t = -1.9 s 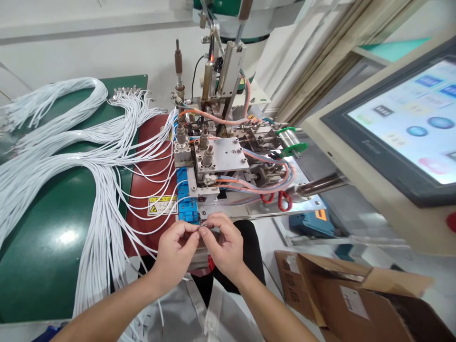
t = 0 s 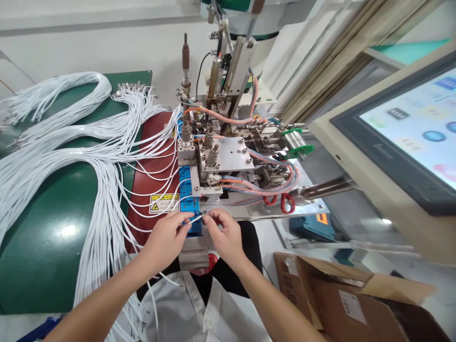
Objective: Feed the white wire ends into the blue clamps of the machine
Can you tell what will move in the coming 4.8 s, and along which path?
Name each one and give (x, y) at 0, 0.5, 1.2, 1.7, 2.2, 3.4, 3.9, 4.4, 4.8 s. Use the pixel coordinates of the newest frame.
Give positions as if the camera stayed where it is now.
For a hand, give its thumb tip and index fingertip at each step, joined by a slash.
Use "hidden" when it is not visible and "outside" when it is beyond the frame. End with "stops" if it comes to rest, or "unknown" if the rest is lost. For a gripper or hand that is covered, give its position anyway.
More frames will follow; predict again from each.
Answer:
white wire: (135, 243) (134, 243) (136, 244) (135, 243) (135, 244) (134, 244) (133, 244) (144, 232) (144, 232)
left hand: (189, 224)/(196, 218) (181, 218)/(189, 219) (181, 220)/(189, 221) (196, 217)/(198, 225) (194, 217)/(193, 220) (183, 217)/(189, 219) (182, 220)/(187, 218) unknown
right hand: (207, 217)/(206, 223) (206, 215)/(205, 220) (206, 216)/(206, 221) (200, 221)/(200, 228) (204, 219)/(204, 225) (203, 208)/(206, 220) (213, 205)/(211, 217) (228, 207)/(222, 221) (229, 224)/(220, 222)

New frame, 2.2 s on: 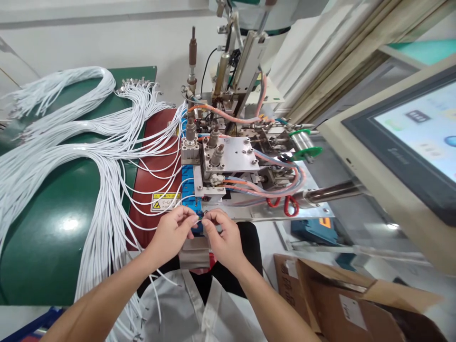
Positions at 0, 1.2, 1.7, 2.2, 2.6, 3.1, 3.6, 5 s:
white wire: (137, 242) (134, 242) (134, 242) (144, 231) stops
white wire: hidden hidden hidden hidden (147, 236) (142, 242) (140, 243) (138, 247)
left hand: (195, 217)/(195, 220) (184, 216)/(191, 218) (184, 219)/(188, 217) unknown
right hand: (206, 219)/(205, 226) (205, 208)/(207, 220) (215, 205)/(213, 218) (231, 208)/(224, 222) (232, 225)/(223, 223) (212, 225)/(210, 225) (210, 225)/(208, 229) (208, 222)/(205, 226)

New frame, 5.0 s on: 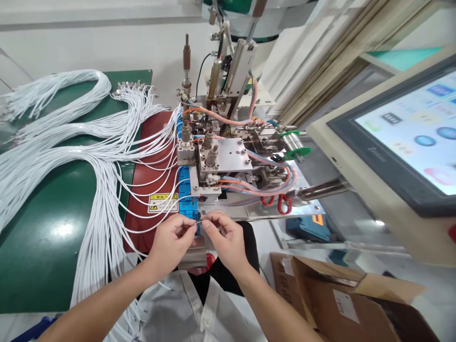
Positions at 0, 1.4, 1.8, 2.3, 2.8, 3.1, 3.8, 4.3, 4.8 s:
white wire: (135, 248) (131, 246) (131, 247) (131, 247) (140, 234) stops
white wire: hidden hidden hidden hidden (136, 251) (143, 243) (144, 232) stops
left hand: (196, 227)/(196, 228) (182, 217)/(187, 221) (181, 219)/(185, 220) (179, 221)/(186, 220) (163, 289)/(165, 297) (183, 258)/(193, 263) (199, 229)/(204, 220) (200, 228)/(203, 229) (195, 224)/(199, 224)
right hand: (205, 221)/(202, 225) (203, 209)/(205, 221) (203, 208)/(207, 222) (206, 205)/(210, 220) (230, 206)/(223, 222) (230, 215)/(219, 227) (210, 225)/(208, 228) (210, 225)/(203, 220) (206, 220)/(203, 219)

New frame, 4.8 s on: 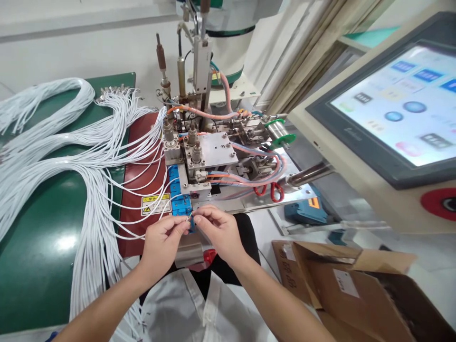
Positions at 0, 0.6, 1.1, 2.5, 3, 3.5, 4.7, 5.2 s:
white wire: (135, 235) (134, 237) (130, 246) (128, 240) (127, 240) (126, 241) (135, 229) (135, 229)
white wire: hidden hidden hidden hidden hidden hidden (132, 254) (139, 236)
left hand: (186, 223)/(191, 221) (188, 222)/(191, 222) (188, 238)/(194, 249) (182, 223)/(185, 218) (174, 216)/(180, 218) (174, 216)/(177, 219) (173, 276)/(173, 287) (193, 228)/(199, 221)
right hand: (197, 217)/(194, 217) (195, 218)/(193, 223) (197, 233)/(196, 239) (198, 214)/(198, 220) (197, 212)/(197, 218) (194, 205)/(199, 218) (219, 208)/(214, 223) (203, 224)/(204, 218)

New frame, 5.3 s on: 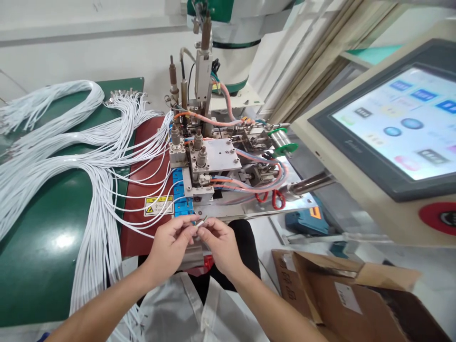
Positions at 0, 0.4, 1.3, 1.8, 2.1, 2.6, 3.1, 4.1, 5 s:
white wire: (141, 234) (141, 236) (139, 240) (140, 238) (140, 237) (141, 237) (131, 248) (134, 239) (132, 241)
left hand: (193, 226)/(199, 217) (193, 226)/(201, 220) (190, 224)/(195, 224) (192, 227)/(194, 229) (191, 226)/(192, 227) (191, 225)/(192, 227) (193, 235)/(196, 242) (186, 225)/(189, 219) (173, 218)/(182, 220)
right hand: (200, 228)/(201, 229) (203, 228)/(196, 226) (202, 220)/(199, 223) (199, 221)/(198, 229) (198, 221)/(197, 228) (198, 221)/(198, 226) (199, 231)/(199, 238) (202, 216)/(200, 221) (198, 210)/(201, 221)

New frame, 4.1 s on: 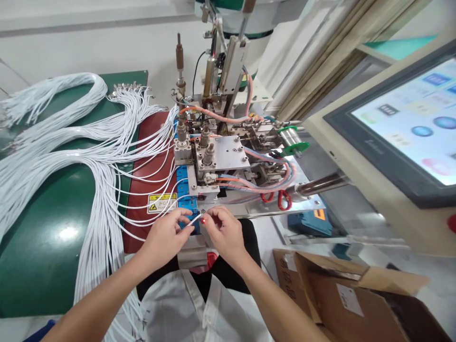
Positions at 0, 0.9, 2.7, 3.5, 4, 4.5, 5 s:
white wire: (136, 237) (134, 239) (147, 225) stops
white wire: hidden hidden hidden (138, 245) (145, 242) (156, 235) (151, 233)
bundle of white wires: (95, 164) (95, 164) (81, 172) (99, 167) stops
left hand: (190, 225)/(193, 218) (176, 217)/(185, 219) unknown
right hand: (206, 215)/(204, 220) (202, 209)/(204, 221) (169, 288)/(167, 280) (218, 249)/(213, 255) (229, 244)/(222, 246) (223, 233)/(219, 233) (213, 228)/(208, 227)

